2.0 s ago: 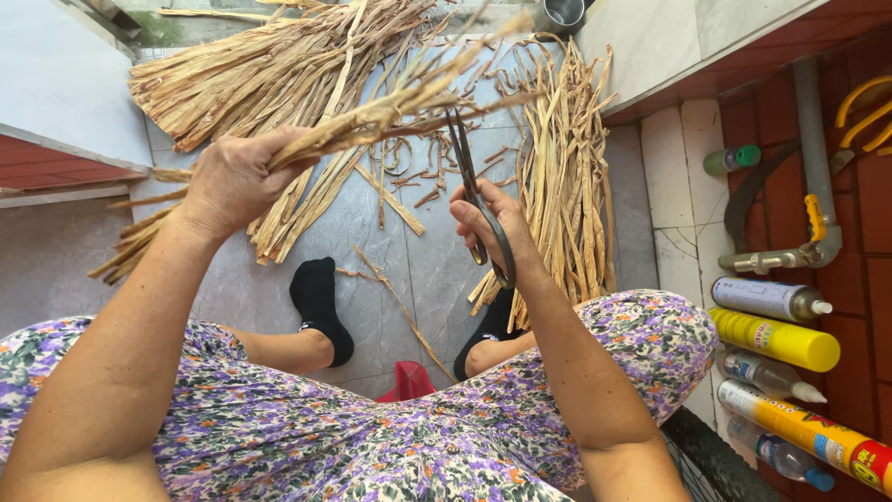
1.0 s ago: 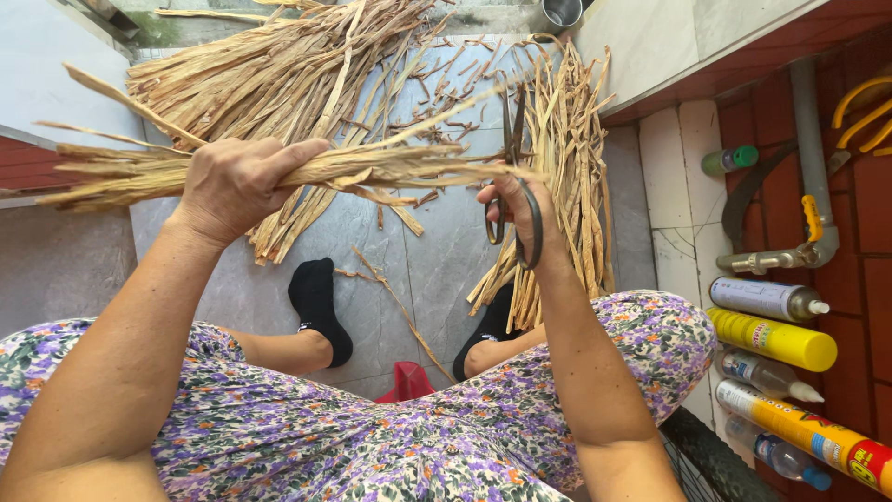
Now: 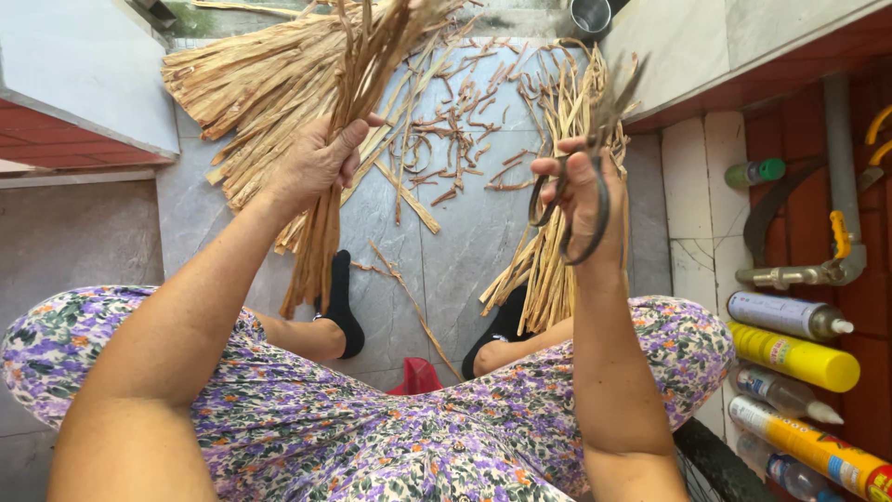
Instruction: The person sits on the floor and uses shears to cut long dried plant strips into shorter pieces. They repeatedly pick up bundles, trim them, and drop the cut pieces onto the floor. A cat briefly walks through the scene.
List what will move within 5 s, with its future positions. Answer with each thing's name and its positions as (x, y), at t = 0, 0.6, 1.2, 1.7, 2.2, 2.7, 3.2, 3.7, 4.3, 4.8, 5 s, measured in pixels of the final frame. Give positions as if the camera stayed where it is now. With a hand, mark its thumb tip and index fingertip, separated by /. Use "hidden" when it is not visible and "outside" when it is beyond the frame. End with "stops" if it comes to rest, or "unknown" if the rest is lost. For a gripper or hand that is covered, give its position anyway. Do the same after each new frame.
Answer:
large metal shears: (588, 156) (890, 258) outside (794, 246) (727, 162) (706, 146) (725, 165) (772, 207) (769, 207) (760, 194) (755, 188)
bundle of dried plant strips: (341, 132) (569, 166) (580, 200) hidden hidden hidden hidden hidden hidden hidden hidden
bundle of dried plant strips: hidden hidden hidden (361, 151) (372, 155) (358, 155) (373, 151) (361, 161) (361, 150) (368, 139) (370, 119)
left hand: (365, 122)/(380, 123) (579, 59)/(575, 76) (603, 209)/(579, 185) (423, 167)/(410, 143) (363, 201)/(348, 177) (341, 183)/(335, 169) (349, 201)/(345, 177) (345, 198)/(344, 170) (385, 164)/(374, 145) (380, 159)/(368, 153) (381, 154)/(373, 145)
right hand: (582, 153)/(568, 144) outside/(877, 239) outside (824, 260)/(795, 230) (711, 181)/(697, 167) (686, 162)/(675, 152) (705, 176)/(691, 163) (757, 212)/(733, 194) (753, 208)/(734, 188) (738, 203)/(723, 182) (735, 200)/(720, 183)

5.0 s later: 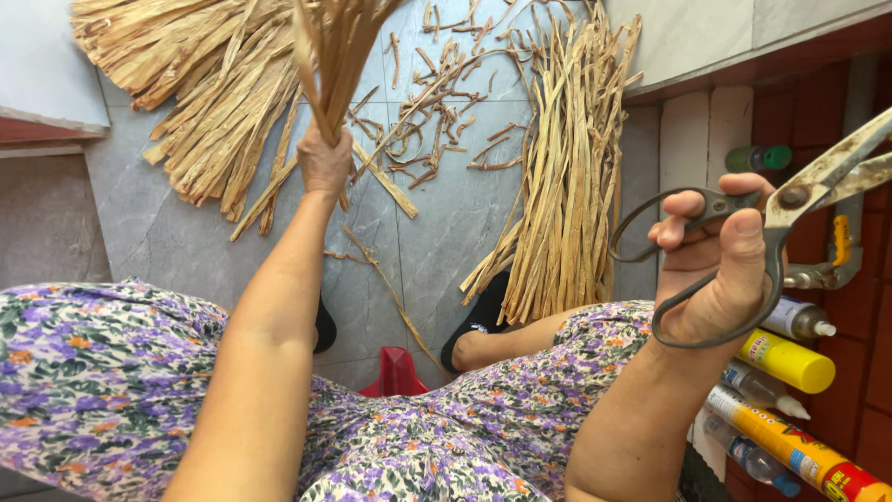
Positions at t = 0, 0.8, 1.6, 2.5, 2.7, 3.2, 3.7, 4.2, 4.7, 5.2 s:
large metal shears: (769, 209) (763, 204) (691, 220) (469, 224) (452, 251) (406, 327) (454, 228) (453, 236) (457, 236) (462, 217)
bundle of dried plant strips: (332, 91) (361, 78) (329, 99) (389, 140) (371, 156) (266, 197) (298, 180) (324, 190) (312, 183) (345, 184)
left hand: (347, 131)/(337, 120) (387, 108)/(382, 96) (380, 115)/(384, 108) (454, 186)/(459, 176) (423, 173)/(426, 163) (246, 92)/(289, 108) (337, 133)/(351, 151) (380, 168)/(377, 181) (366, 164)/(369, 151) (391, 191)/(398, 169)
right hand: (746, 225)/(728, 197) (737, 220)/(718, 197) (662, 222)/(656, 194) (433, 250)/(466, 212) (414, 277)/(438, 239) (381, 355)/(386, 313) (426, 257)/(449, 213) (418, 256)/(433, 227) (424, 256)/(435, 224) (431, 233)/(440, 210)

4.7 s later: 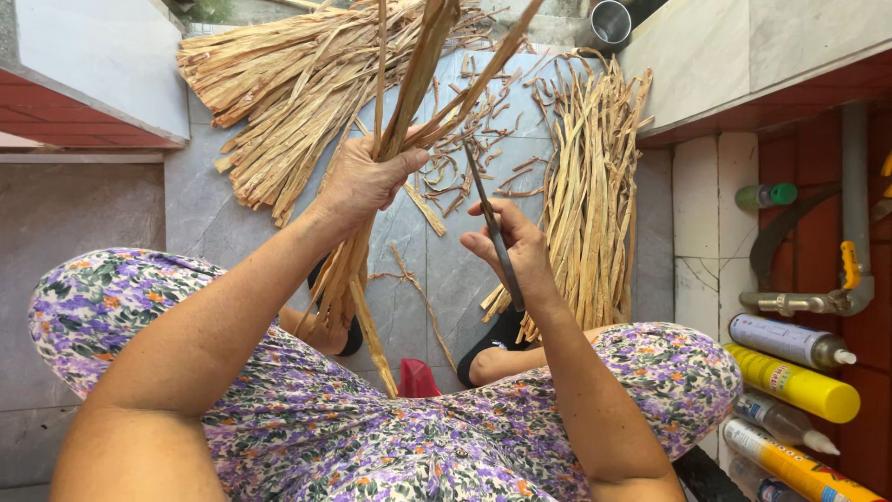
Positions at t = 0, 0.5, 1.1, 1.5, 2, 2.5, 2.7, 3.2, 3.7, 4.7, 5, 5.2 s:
large metal shears: (492, 224) (498, 208) (526, 193) (533, 193) (534, 199) (531, 205) (533, 200) (538, 196) (523, 205) (538, 195) (552, 183) (542, 188)
bundle of dried plant strips: (379, 167) (404, 172) (397, 164) (401, 166) (403, 164) (399, 164) (399, 167) (401, 161) (397, 158) (401, 167) (384, 157) (377, 157)
left hand: (423, 156)/(425, 149) (440, 182)/(446, 166) (423, 147)/(435, 176) (432, 167)/(434, 154) (430, 166)/(429, 128) (427, 164)/(426, 124) (430, 171)/(430, 127) (425, 154)/(431, 128) (424, 156)/(430, 143) (421, 160)/(422, 188) (407, 158)/(414, 173) (401, 158)/(407, 173)
right hand: (463, 239)/(473, 215) (472, 218)/(478, 203) (492, 209)/(506, 189) (497, 210)/(517, 182) (500, 216)/(519, 191) (499, 223)/(516, 199) (500, 220)/(518, 197) (505, 220)/(518, 199) (491, 225)/(511, 198) (505, 210)/(522, 188) (519, 195)/(531, 180) (513, 201)/(524, 180)

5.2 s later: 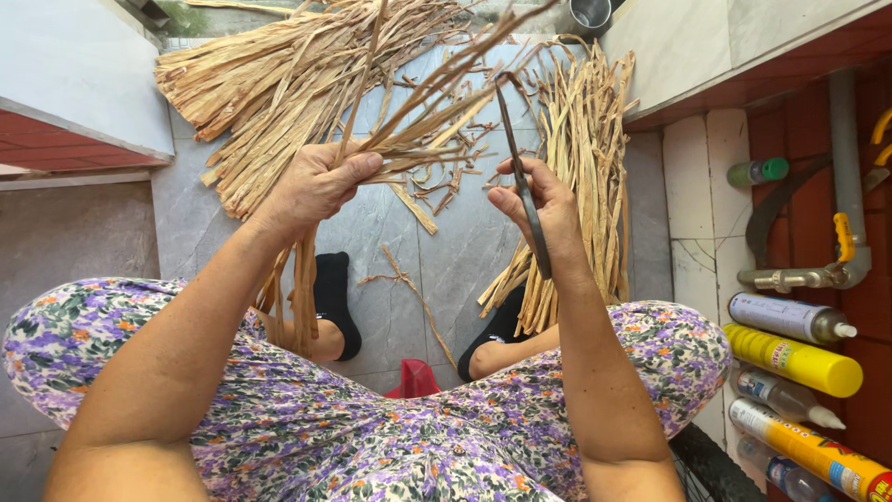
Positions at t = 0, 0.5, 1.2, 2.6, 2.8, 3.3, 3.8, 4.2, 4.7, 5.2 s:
large metal shears: (521, 179) (514, 178) (521, 175) (507, 185) (507, 182) (523, 178) (487, 195) (473, 200) (549, 191) (751, 192)
bundle of dried plant strips: (351, 160) (356, 179) (346, 174) (353, 195) (363, 216) (327, 156) (345, 170) (339, 160) (525, 166) (656, 170)
left hand: (375, 159)/(383, 173) (381, 184)/(383, 204) (365, 166)/(359, 194) (392, 198)/(395, 191) (407, 218)/(409, 207) (343, 131)/(346, 166) (368, 151)/(370, 187) (366, 104)/(370, 127) (518, 159)/(509, 84) (601, 271)/(599, 254)
right hand: (493, 194)/(504, 172) (489, 195)/(498, 182) (503, 180)/(501, 171) (478, 202)/(490, 181) (480, 197)/(491, 185) (497, 188)/(498, 182) (466, 204)/(467, 202) (429, 235)/(451, 182) (498, 198)/(518, 170) (716, 171)/(740, 159)

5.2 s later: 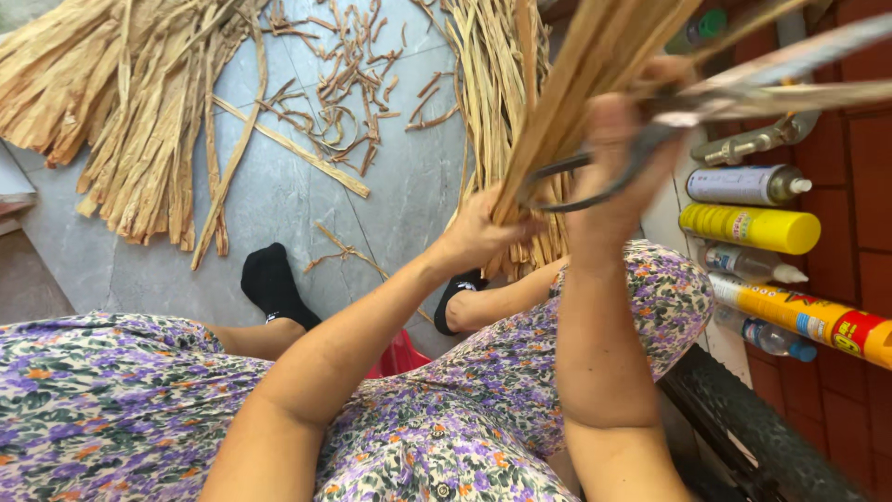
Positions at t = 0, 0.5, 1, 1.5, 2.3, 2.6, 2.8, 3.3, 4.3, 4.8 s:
large metal shears: (669, 119) (842, 188) (742, 167) (683, 124) (659, 86) (670, 96) (686, 113) (725, 134) (669, 134) (655, 132)
bundle of dried plant strips: (571, 98) (515, 128) (503, 140) hidden hidden hidden hidden hidden hidden hidden
bundle of dried plant strips: hidden hidden hidden (208, 120) (263, 133) (287, 142) (254, 109) (214, 129) (224, 115) (298, 159)
left hand: (539, 222)/(535, 202) (544, 200)/(513, 196) (504, 239)/(475, 240) (234, 146)/(157, 112) (258, 177)/(234, 157) (269, 192)/(258, 181) (251, 180)/(238, 162) (228, 157)/(216, 151) (276, 146)/(256, 141) (334, 180)/(328, 179)
right hand: (624, 102)/(653, 76) outside/(870, 175) (803, 168)/(781, 145) (707, 121)/(694, 103) (658, 79)/(637, 78) (665, 88)/(645, 83) (682, 96)/(660, 85) (737, 107)/(709, 90) (660, 106)/(642, 92) (647, 107)/(628, 94)

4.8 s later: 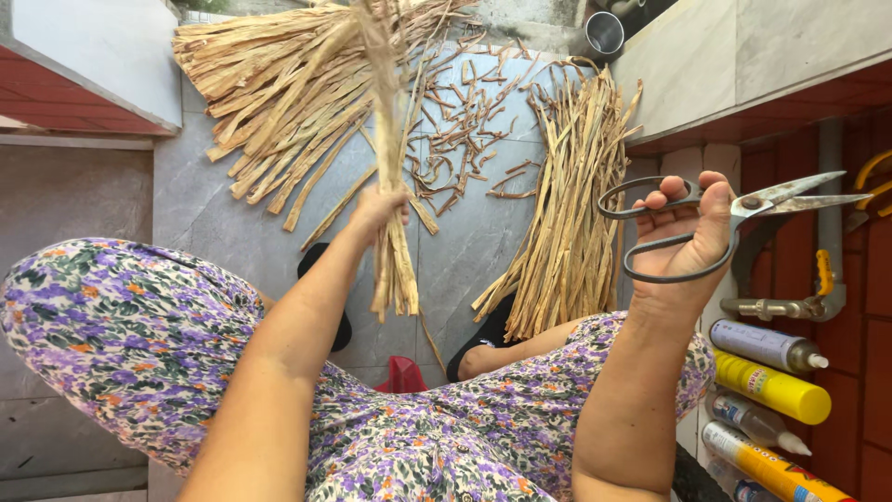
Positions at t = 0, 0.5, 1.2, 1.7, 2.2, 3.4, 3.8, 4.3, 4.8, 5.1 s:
large metal shears: (725, 212) (596, 185) (499, 205) (585, 167) (543, 176) (524, 180) (526, 185) (493, 193) (511, 182) (517, 183)
bundle of dried plant strips: (390, 160) (470, 172) (464, 174) (375, 86) (369, 93) (380, 131) (369, 110) (376, 121) (372, 115) (375, 127)
left hand: (412, 187)/(406, 185) (488, 195)/(486, 172) (465, 206)/(466, 187) (384, 112)/(368, 101) (352, 125)/(344, 135) (353, 138)/(344, 153) (346, 124)/(328, 146) (359, 133)/(345, 150) (356, 131)/(349, 133) (362, 141)/(359, 129)
right hand: (727, 189)/(708, 180) (564, 178)/(571, 173) (466, 202)/(482, 178) (561, 169)/(559, 157) (514, 185)/(525, 166) (501, 189)/(503, 181) (499, 196)/(504, 185) (466, 204)/(475, 190) (498, 187)/(489, 185) (505, 181)/(493, 185)

